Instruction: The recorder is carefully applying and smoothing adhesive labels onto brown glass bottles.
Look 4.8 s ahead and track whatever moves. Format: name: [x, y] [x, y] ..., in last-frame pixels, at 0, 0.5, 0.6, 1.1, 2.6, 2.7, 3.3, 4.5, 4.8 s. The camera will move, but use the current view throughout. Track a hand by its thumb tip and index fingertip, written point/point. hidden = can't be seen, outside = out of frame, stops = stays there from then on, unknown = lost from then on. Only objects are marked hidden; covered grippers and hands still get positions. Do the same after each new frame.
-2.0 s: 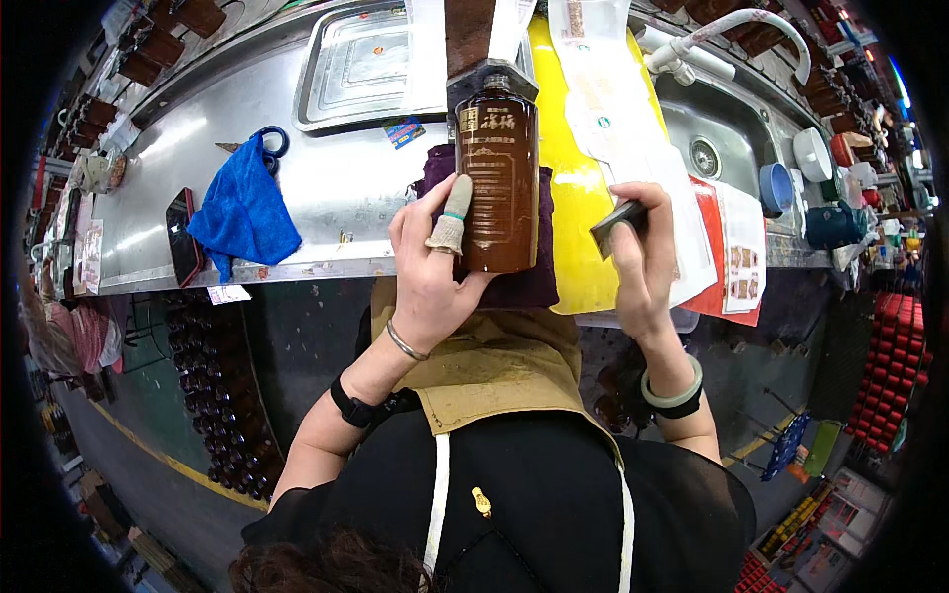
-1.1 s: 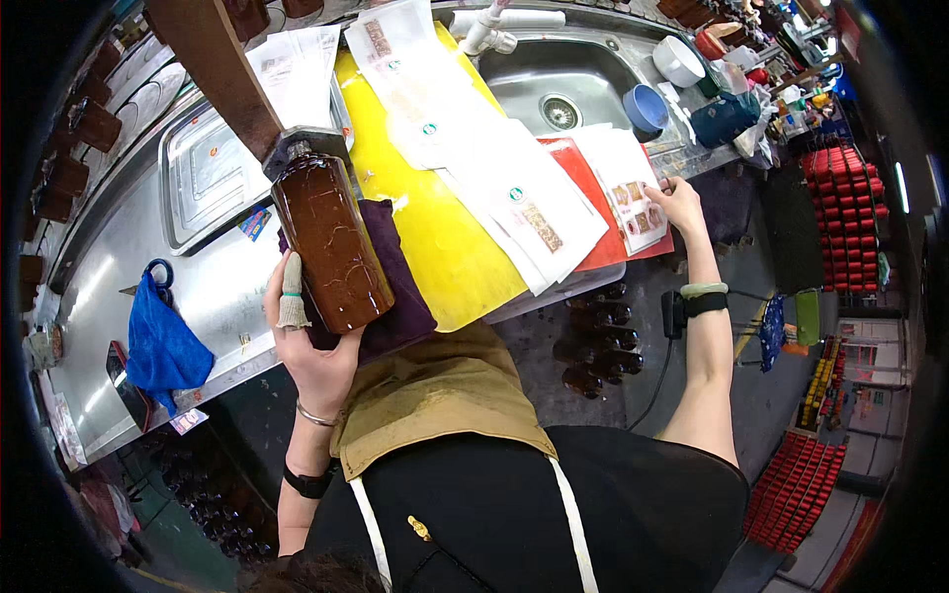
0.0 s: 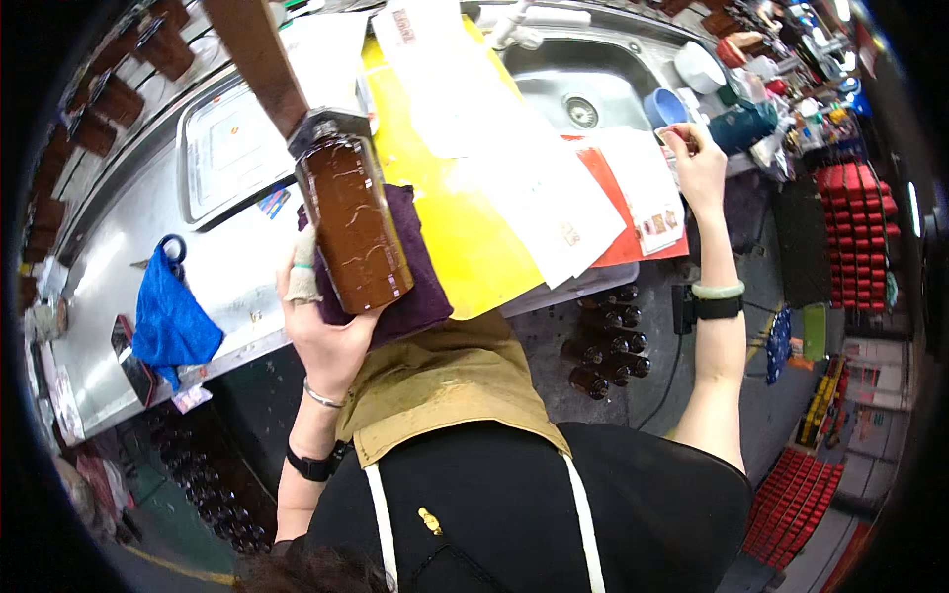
dark green scraper card: hidden [509, 153] [479, 156] [390, 125] [424, 180] stops
gold character label with red emblem: [670, 151] [370, 198] [362, 209] [340, 193] [349, 203] [349, 203] [351, 200] [350, 199] [340, 192]
left hand: [382, 288]/[322, 229] [382, 289]/[328, 227] [386, 293]/[329, 226] [372, 229]/[323, 185] [345, 209]/[327, 183] [345, 209]/[327, 183] [345, 204]/[325, 179] [353, 206]/[323, 178] unknown
right hand: [671, 137]/[672, 137] [456, 175]/[445, 154] [417, 184]/[403, 162] [354, 140]/[347, 119] [369, 194]/[377, 146] stops

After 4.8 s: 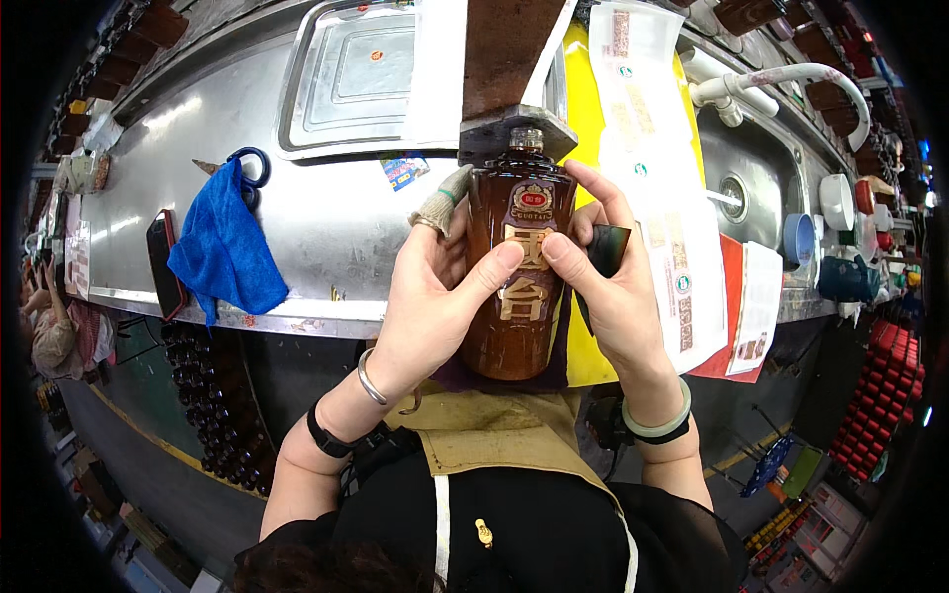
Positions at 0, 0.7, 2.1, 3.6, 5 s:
dark green scraper card: [605, 254] [605, 254] [523, 204] [587, 273] [621, 291]
right hand: [538, 246]/[566, 172] [538, 247]/[566, 172] [559, 177]/[533, 135] [530, 284]/[559, 205] [611, 262]/[607, 214]

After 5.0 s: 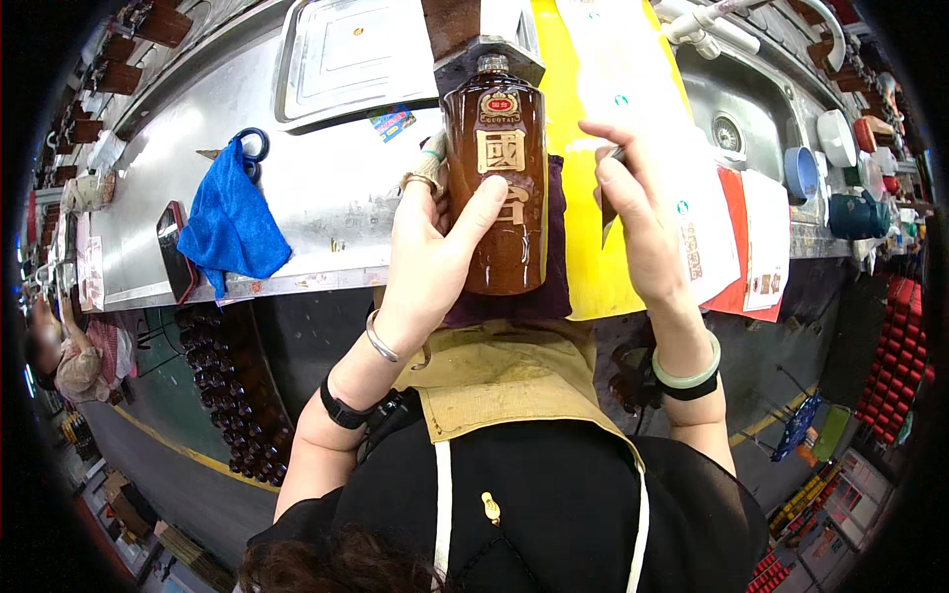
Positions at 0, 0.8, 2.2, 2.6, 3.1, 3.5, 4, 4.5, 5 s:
dark green scraper card: [608, 200] [582, 198] [578, 156] [529, 155] [562, 162] [603, 138] [451, 238] [565, 40] [624, 154]
gold character label with red emblem: [501, 157] [500, 157] [499, 165] [500, 154] [501, 156] [502, 158] [498, 138] [498, 138] [502, 159]
left hand: [500, 181]/[468, 136] [483, 188]/[455, 139] [494, 208]/[457, 144] [452, 181]/[455, 142] [478, 193]/[452, 142] [479, 193]/[453, 143] [374, 170]/[417, 143] [423, 199]/[449, 123] [496, 180]/[495, 94]
right hand: [590, 168]/[582, 130] [523, 204]/[533, 157] [530, 171]/[557, 100] [557, 219]/[531, 195] [564, 148]/[588, 114] [589, 147]/[601, 108] [491, 210]/[460, 194] [557, 74]/[560, 36] [642, 136]/[645, 110]

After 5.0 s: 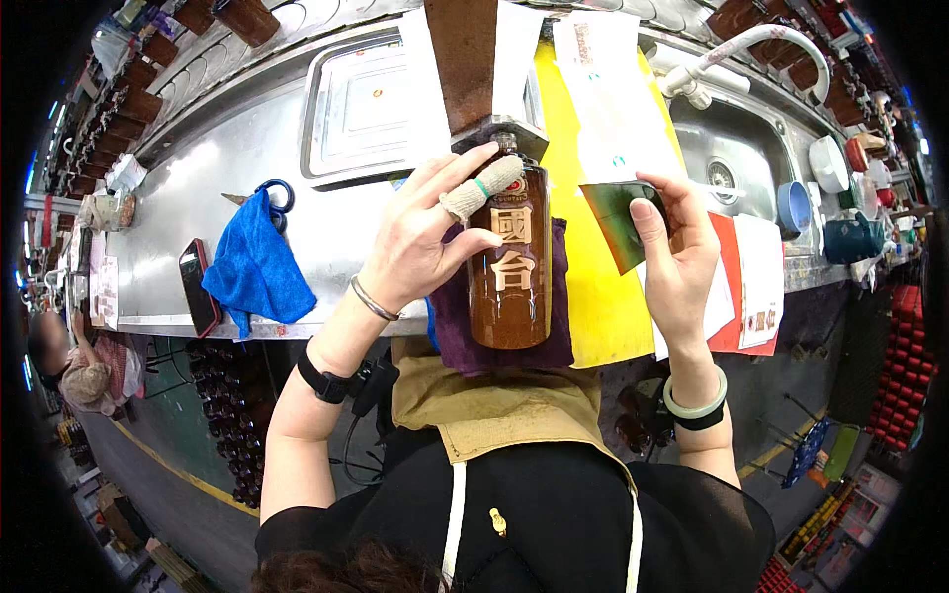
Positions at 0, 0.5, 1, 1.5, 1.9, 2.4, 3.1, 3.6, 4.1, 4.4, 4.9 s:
dark green scraper card: [618, 219] [603, 243] [600, 243] [573, 191] [571, 191] [571, 153] [504, 186] [511, 172] [505, 221] [499, 283] [524, 286]
left hand: [507, 246]/[505, 168] [506, 272]/[492, 177] [537, 284]/[515, 195] [497, 180]/[485, 162] [499, 182]/[484, 160] [513, 195]/[485, 158] [527, 236]/[472, 176] [449, 219]/[471, 190] [386, 236]/[451, 205] [407, 239]/[452, 210] [480, 263]/[456, 207]
right hand: [634, 202]/[637, 177] [620, 224]/[620, 202] [616, 224]/[618, 197] [523, 186]/[552, 172] [523, 187]/[550, 177] [566, 144]/[562, 114] [523, 176]/[490, 144] [553, 194]/[533, 178] [549, 269]/[523, 251] [547, 289]/[525, 286] [557, 311]/[541, 308]

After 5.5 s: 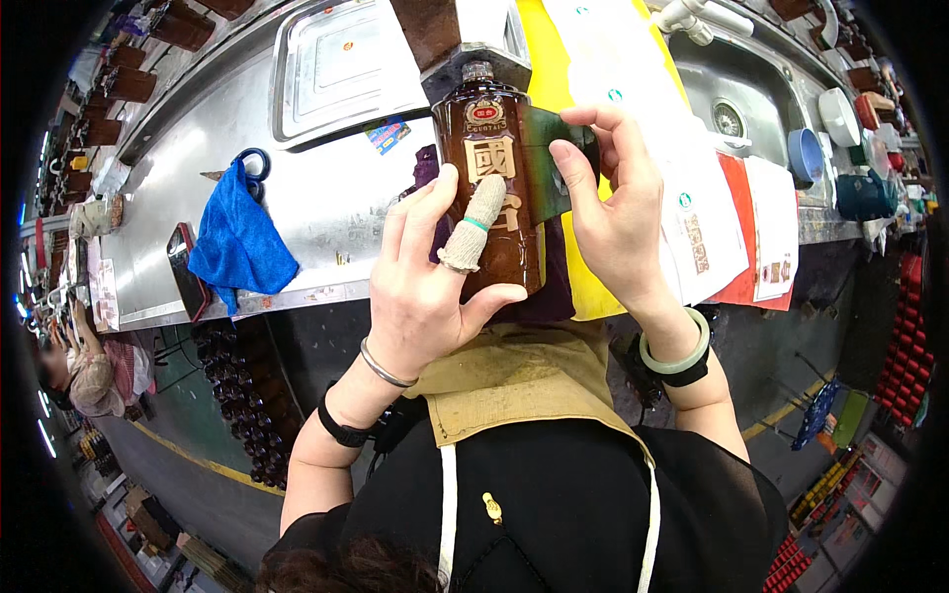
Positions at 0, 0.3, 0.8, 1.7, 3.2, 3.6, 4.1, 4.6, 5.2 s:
dark green scraper card: [556, 163] [571, 161] [578, 167] [576, 175] [481, 199] [575, 170] [681, 60] hidden hidden
strip label with green seal: hidden hidden hidden hidden hidden [688, 212] [688, 212] [678, 199] [671, 70]
left hand: [526, 288]/[489, 195] [540, 298]/[521, 199] [551, 285]/[520, 179] [532, 231]/[463, 164] [478, 352]/[432, 210] [514, 290]/[474, 205] [481, 278]/[457, 195] [478, 276]/[460, 205] [502, 298]/[459, 196]
right hand: [556, 149]/[567, 124] [579, 150]/[588, 126] [590, 152]/[597, 126] [589, 159]/[595, 136] [537, 213]/[507, 206] [573, 160]/[583, 131] [663, 47]/[671, 27] [674, 108]/[671, 101] [693, 70]/[690, 89]

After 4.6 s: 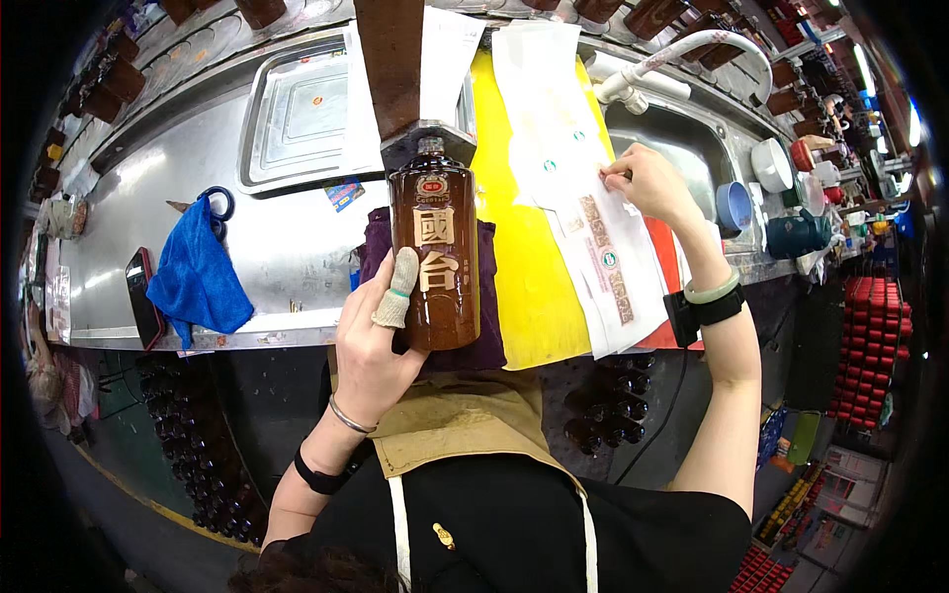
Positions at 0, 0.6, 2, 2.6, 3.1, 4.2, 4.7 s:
strip label with green seal: [608, 258] [607, 141] [455, 295] stops
left hand: [421, 327]/[410, 262] [443, 346]/[409, 253] [395, 302]/[394, 265] stops
right hand: [608, 175]/[606, 168] [627, 141]/[624, 158] [490, 300]/[496, 301] stops

